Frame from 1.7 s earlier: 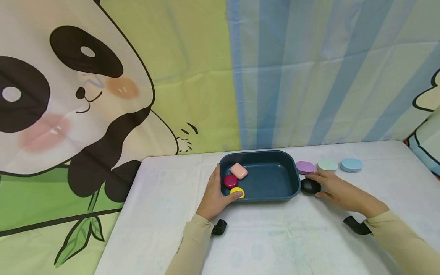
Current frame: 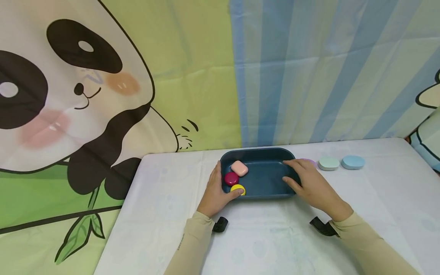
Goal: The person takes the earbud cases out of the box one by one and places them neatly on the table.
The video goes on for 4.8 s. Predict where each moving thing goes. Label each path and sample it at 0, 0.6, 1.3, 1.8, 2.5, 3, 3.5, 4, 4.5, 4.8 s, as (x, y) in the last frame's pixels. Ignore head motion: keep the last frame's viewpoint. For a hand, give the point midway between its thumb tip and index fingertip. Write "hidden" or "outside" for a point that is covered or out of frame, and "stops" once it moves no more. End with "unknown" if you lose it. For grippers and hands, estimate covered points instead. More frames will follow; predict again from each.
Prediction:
pale pink earbud case: (239, 168) (239, 168) (239, 168) (237, 167) (238, 169) (239, 168) (243, 171) (246, 172) (252, 172) (259, 173)
right hand: (283, 171) (259, 168) (241, 170) (236, 175) (238, 177) (241, 172) (245, 174) (248, 174) (254, 174) (260, 175)

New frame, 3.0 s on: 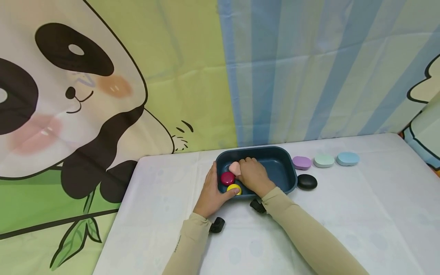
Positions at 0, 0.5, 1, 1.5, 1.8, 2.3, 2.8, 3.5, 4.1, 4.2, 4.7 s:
pale pink earbud case: (235, 168) (239, 170) (242, 171) (247, 171) (254, 172) (265, 173) (281, 171) (300, 171) (320, 172) (323, 173) (329, 176)
right hand: (237, 172) (241, 174) (244, 174) (249, 173) (255, 174) (267, 176) (284, 175) (305, 175) (321, 176) (323, 176) (334, 179)

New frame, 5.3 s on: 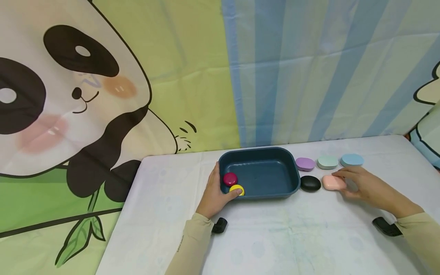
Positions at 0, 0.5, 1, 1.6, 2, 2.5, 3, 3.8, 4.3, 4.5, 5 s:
right hand: (338, 186) (336, 184) (330, 176) (306, 172) (284, 173) (263, 178) (244, 184) (232, 193) stops

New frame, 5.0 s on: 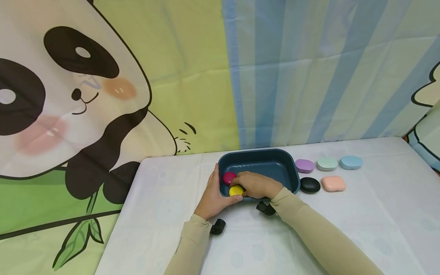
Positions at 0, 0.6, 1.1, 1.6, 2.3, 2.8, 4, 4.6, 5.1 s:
yellow round earbud case: (236, 191) (242, 184) (254, 182) (269, 181) (295, 179) (317, 177) (354, 178) stops
right hand: (234, 194) (240, 185) (252, 183) (268, 183) (295, 180) (317, 179) (354, 180) (355, 181) (333, 175)

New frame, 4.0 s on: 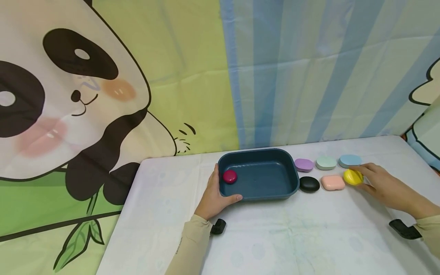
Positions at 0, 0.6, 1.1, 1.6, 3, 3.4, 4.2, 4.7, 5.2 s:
right hand: (353, 179) (354, 180) (332, 174) (302, 173) (240, 176) (231, 176) (226, 178) stops

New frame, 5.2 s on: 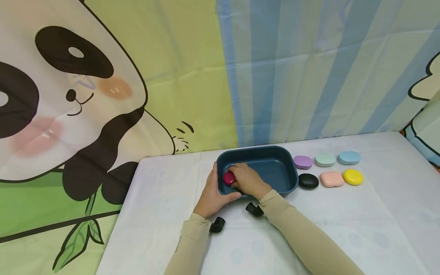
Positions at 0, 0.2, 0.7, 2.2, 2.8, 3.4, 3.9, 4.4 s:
magenta round earbud case: (229, 179) (229, 176) (234, 174) (270, 179) (287, 185) (304, 193) (314, 197) (314, 202)
right hand: (228, 179) (228, 177) (232, 174) (269, 181) (286, 188) (304, 196) (315, 201) (314, 204)

